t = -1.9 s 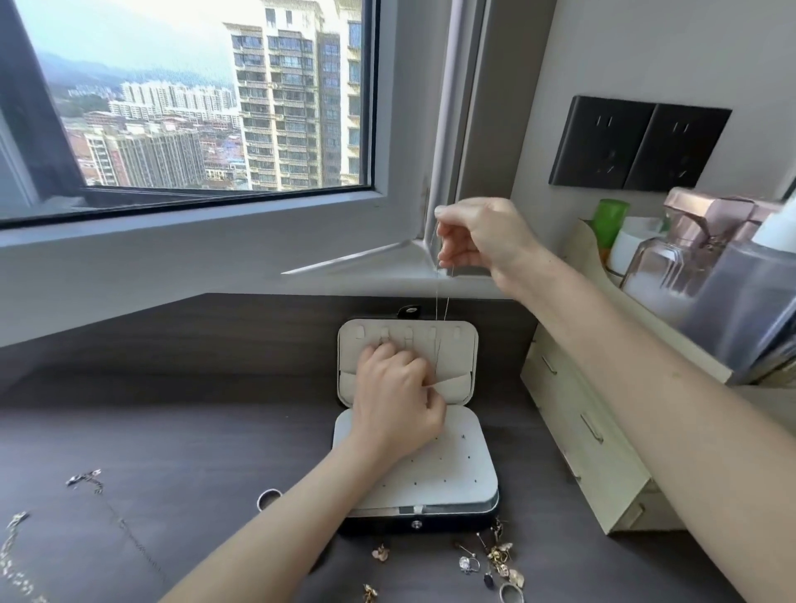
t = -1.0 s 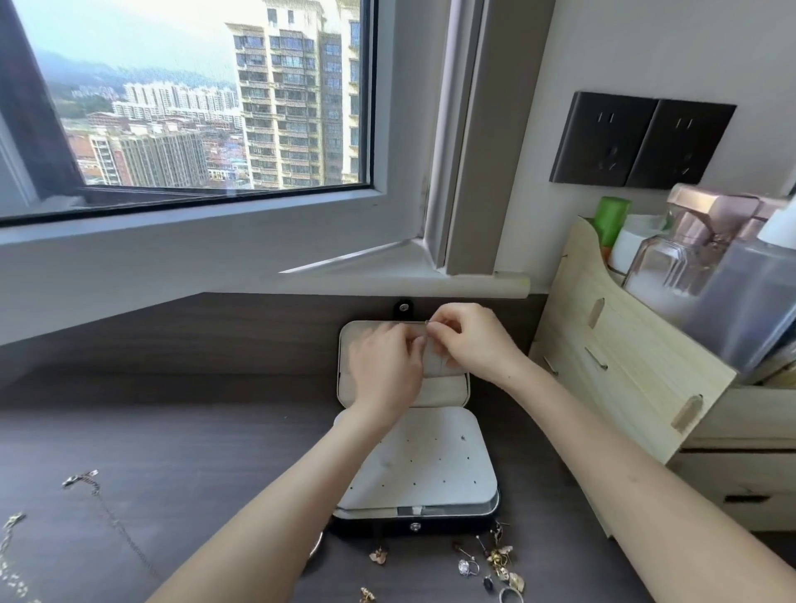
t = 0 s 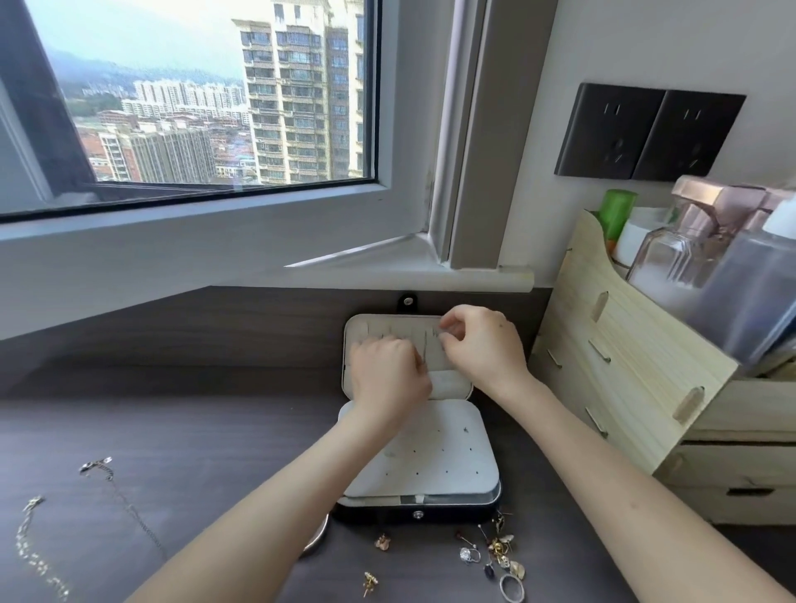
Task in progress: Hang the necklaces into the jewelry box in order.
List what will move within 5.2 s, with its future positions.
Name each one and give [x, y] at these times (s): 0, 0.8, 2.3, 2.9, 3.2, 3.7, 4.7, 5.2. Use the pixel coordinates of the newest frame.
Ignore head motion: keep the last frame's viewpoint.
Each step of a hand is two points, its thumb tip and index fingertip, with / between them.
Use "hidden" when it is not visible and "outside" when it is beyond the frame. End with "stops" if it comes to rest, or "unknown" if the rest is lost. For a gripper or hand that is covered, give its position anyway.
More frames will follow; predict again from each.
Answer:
rose-gold necklace with dark pendant: hidden outside [200, 480] outside outside outside [472, 270] [468, 302]
left hand: [410, 354]/[412, 365] [192, 498]/[196, 499] [203, 497]/[198, 502] [267, 494]/[209, 527] [373, 583]/[338, 576] [562, 350]/[476, 395] [440, 364]/[446, 357] [426, 398]/[431, 387]
right hand: [442, 327]/[438, 318] outside [208, 420]/[188, 479] outside outside [337, 554]/[377, 584] [472, 126]/[476, 153] [465, 189]/[468, 209]

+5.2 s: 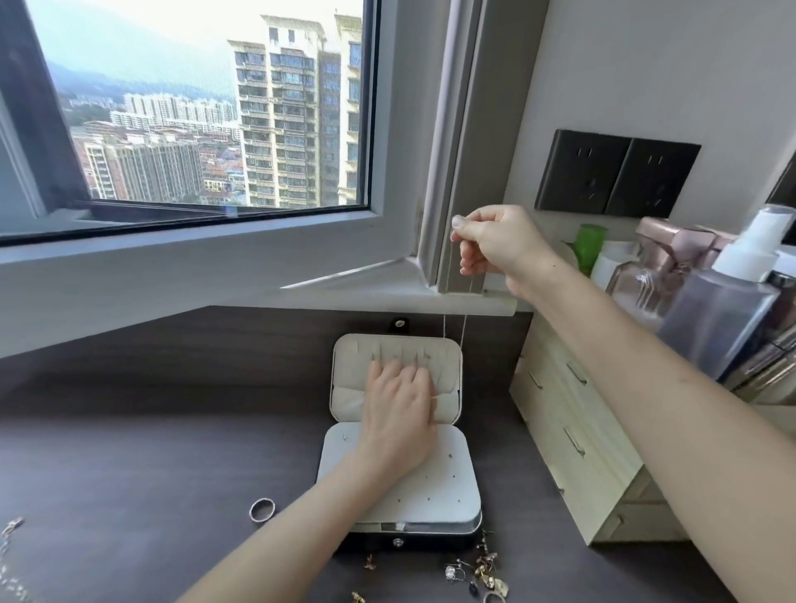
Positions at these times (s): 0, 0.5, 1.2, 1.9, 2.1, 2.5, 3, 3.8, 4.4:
rose-gold necklace with dark pendant: [454, 326] [442, 365] [435, 370] [443, 372] stops
gold chain necklace: [6, 569] [6, 569] [6, 569] [6, 569] [6, 569] [6, 569] [6, 569] outside outside
left hand: [413, 418]/[419, 407] [412, 420]/[416, 407] [416, 414]/[416, 405] [417, 422]/[422, 370] [413, 426]/[424, 379] [413, 412]/[419, 397] [290, 383]/[313, 381] outside outside
right hand: [453, 220]/[455, 239] [438, 326]/[444, 346] [449, 330]/[460, 333] [440, 357]/[444, 340] [441, 370]/[447, 341] [450, 358]/[457, 338] [289, 501]/[292, 524] outside outside

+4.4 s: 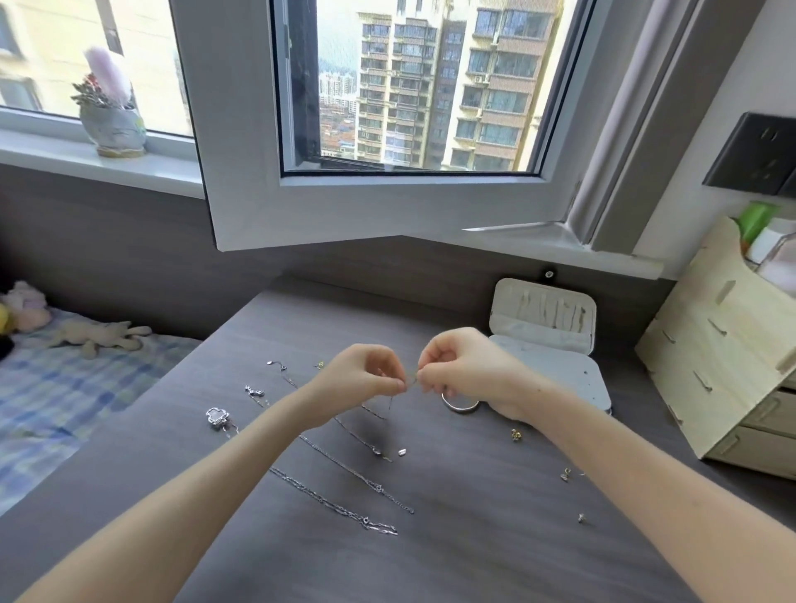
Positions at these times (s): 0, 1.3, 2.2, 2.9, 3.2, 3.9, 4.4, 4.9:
gold chain necklace: [391, 400] [486, 476] [538, 392] [556, 253] [527, 251] [511, 280] [506, 299] [507, 296]
left hand: [409, 391]/[405, 386] [561, 344]/[548, 354] [575, 296]/[587, 290] [488, 303]/[509, 297] [485, 323]/[502, 313] [485, 332]/[498, 321] [487, 332]/[498, 324] [480, 332]/[496, 323]
right hand: [421, 380]/[419, 380] [508, 421]/[502, 427] [559, 321]/[554, 346] [560, 163]/[554, 179] [549, 168]/[543, 181] [516, 249]/[513, 263] [513, 269]/[516, 278] [519, 285]/[522, 290]

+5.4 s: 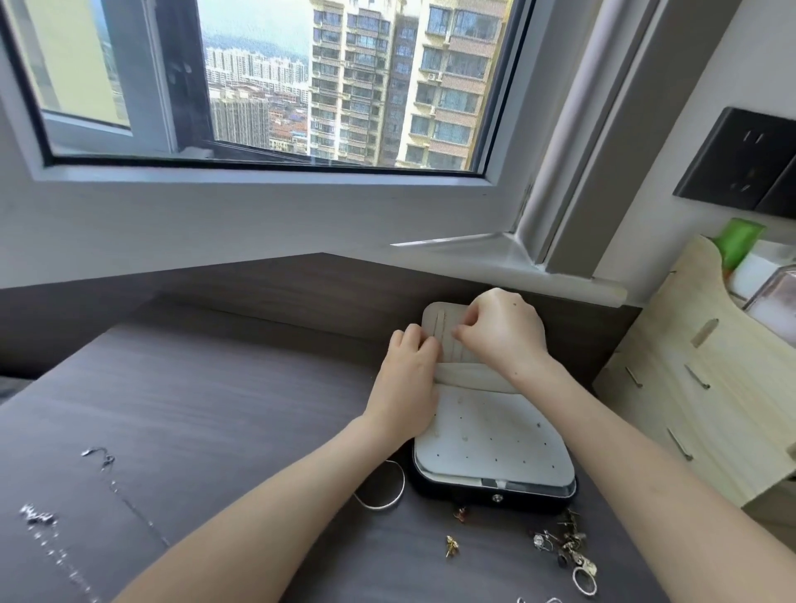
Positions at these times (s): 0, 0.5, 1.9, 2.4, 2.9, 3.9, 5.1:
thin silver necklace with dark bead: [124, 497] [124, 497] [245, 482] [364, 547] outside [552, 305] [460, 336]
left hand: [413, 377]/[430, 363] [311, 381]/[344, 377] [246, 494]/[234, 502] [279, 434]/[257, 449] [465, 548]/[484, 530] [422, 351]/[444, 340] [436, 370]/[445, 368]
right hand: [463, 325]/[465, 331] [325, 548]/[332, 540] [250, 483]/[232, 504] [458, 600]/outside [407, 595]/[393, 558] [556, 143]/[548, 183] [466, 300]/[462, 307]

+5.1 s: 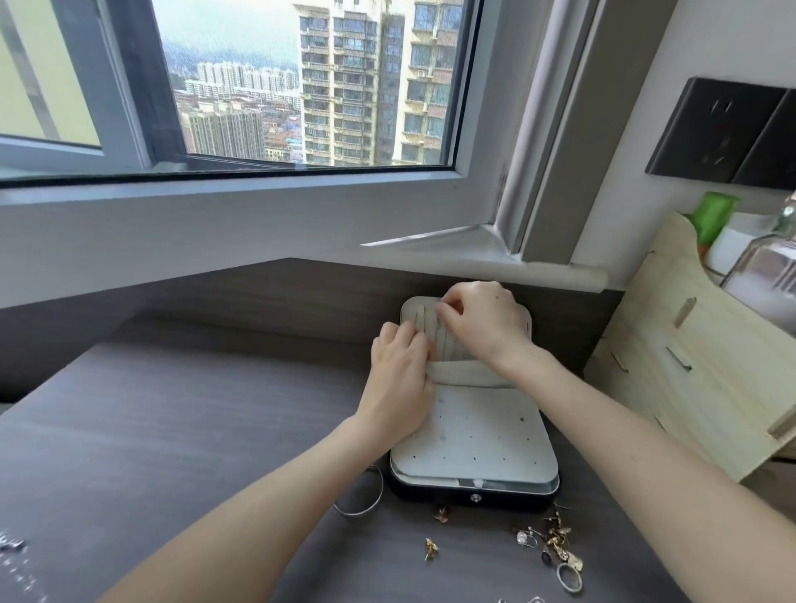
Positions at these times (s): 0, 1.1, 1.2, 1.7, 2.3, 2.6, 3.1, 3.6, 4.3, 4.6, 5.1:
silver necklace with small pendant: [17, 569] [17, 569] [17, 569] [17, 569] outside outside outside [221, 548] [432, 393] [519, 322] [495, 295]
left hand: [412, 369]/[424, 366] [411, 371]/[423, 367] [406, 374]/[423, 359] [199, 480]/[222, 475] outside outside [201, 582]/[181, 591] [217, 468]/[245, 457] [403, 380]/[416, 377] [449, 361]/[459, 343] [442, 385]/[449, 379]
right hand: [440, 295]/[439, 303] [444, 313]/[456, 324] [431, 329]/[445, 340] outside outside outside [237, 538]/[184, 544] [251, 457]/[248, 501] [412, 279]/[424, 301] [492, 193]/[490, 213] [505, 186]/[498, 192]

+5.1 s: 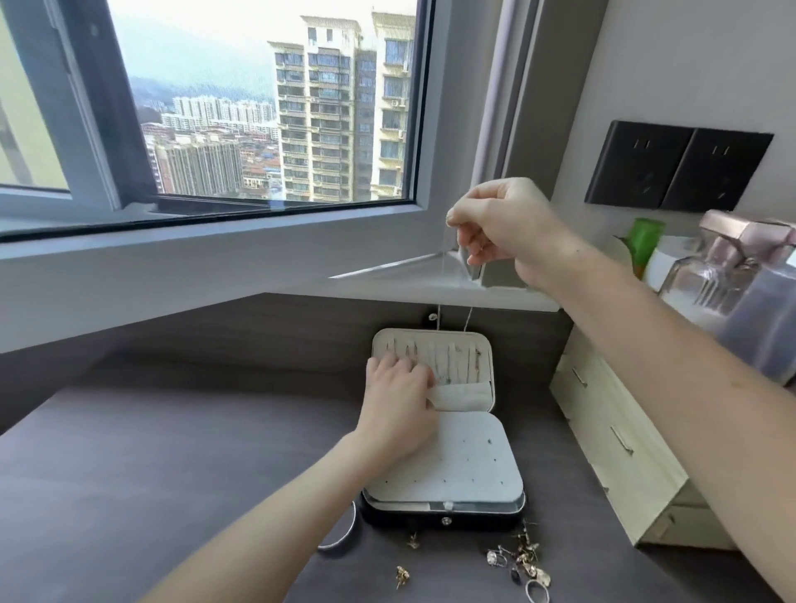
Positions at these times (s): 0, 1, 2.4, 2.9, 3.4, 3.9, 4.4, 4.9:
silver necklace with small pendant: [453, 321] [441, 363] [434, 372] stops
left hand: [413, 409]/[420, 402] [416, 399]/[421, 399] [410, 401]/[422, 396] [260, 420]/[301, 408] outside outside outside outside
right hand: [455, 220]/[449, 226] [436, 319]/[432, 326] [428, 361]/[443, 372] [301, 520]/[316, 523] outside outside outside outside

